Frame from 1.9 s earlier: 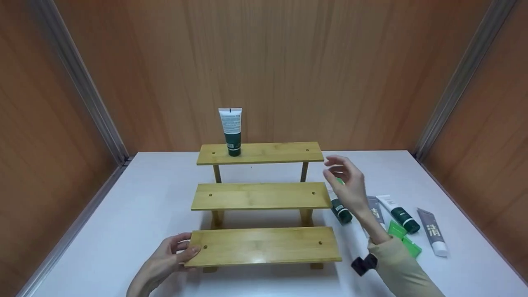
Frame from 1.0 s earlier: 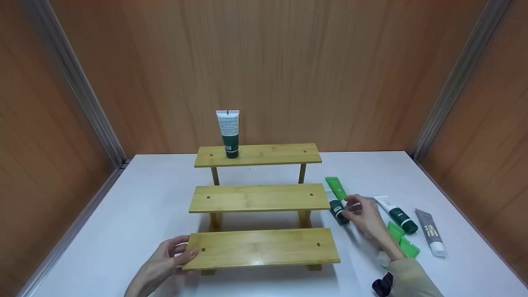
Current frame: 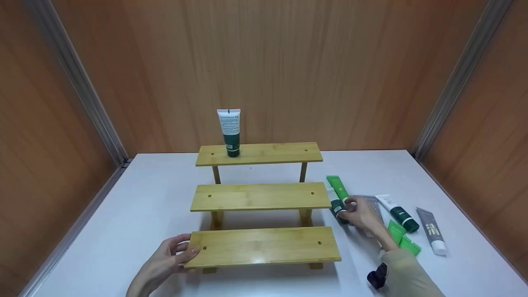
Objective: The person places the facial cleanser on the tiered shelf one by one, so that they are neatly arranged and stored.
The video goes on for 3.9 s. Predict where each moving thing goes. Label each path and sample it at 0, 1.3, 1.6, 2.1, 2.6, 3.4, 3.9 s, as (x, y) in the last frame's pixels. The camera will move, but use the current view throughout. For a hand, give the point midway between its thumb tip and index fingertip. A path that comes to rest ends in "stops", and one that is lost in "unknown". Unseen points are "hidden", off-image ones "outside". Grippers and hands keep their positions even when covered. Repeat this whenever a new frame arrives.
white and dark green tube: (337, 205) (340, 173) (340, 163) (331, 146) (308, 135) (278, 133) (268, 134)
right hand: (338, 209) (340, 187) (339, 176) (328, 159) (302, 148) (273, 146) (264, 145)

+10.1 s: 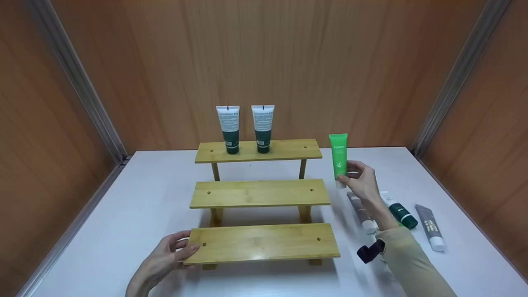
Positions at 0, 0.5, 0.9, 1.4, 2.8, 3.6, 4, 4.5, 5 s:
bright green tube: (339, 159) (336, 146) (326, 135) (313, 129) (298, 126) stops
right hand: (337, 170) (333, 157) (322, 147) (309, 140) (293, 136) (321, 151) (346, 191) (353, 209) (357, 214)

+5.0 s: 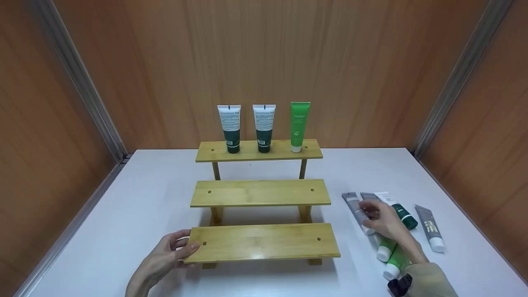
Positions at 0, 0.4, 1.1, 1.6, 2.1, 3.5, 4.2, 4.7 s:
gray tube with white cap: (358, 212) (350, 213) (347, 211) (346, 206) (349, 194) (325, 170) (289, 164) (267, 167)
right hand: (357, 214) (353, 215) (350, 217) (351, 213) (354, 205) (322, 181) (285, 175) (261, 177)

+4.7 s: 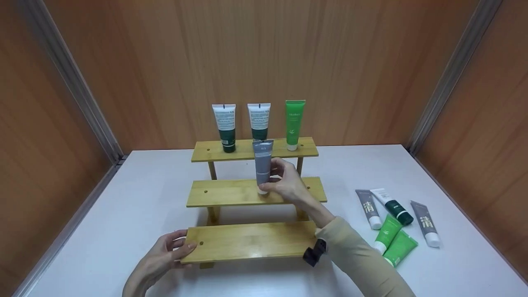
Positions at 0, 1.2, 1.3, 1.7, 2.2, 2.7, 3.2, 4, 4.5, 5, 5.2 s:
gray tube with white cap: (263, 166) (233, 167) stops
gray tube with white cap: (369, 208) (369, 208) (369, 208) (369, 208) (369, 208) (369, 208) (369, 208) (353, 206) (352, 206) (350, 199) (349, 196)
right hand: (257, 176) (228, 177) (227, 178) (227, 177) (273, 183) (351, 199) (366, 211) (361, 213) (361, 212) (358, 208) (357, 207)

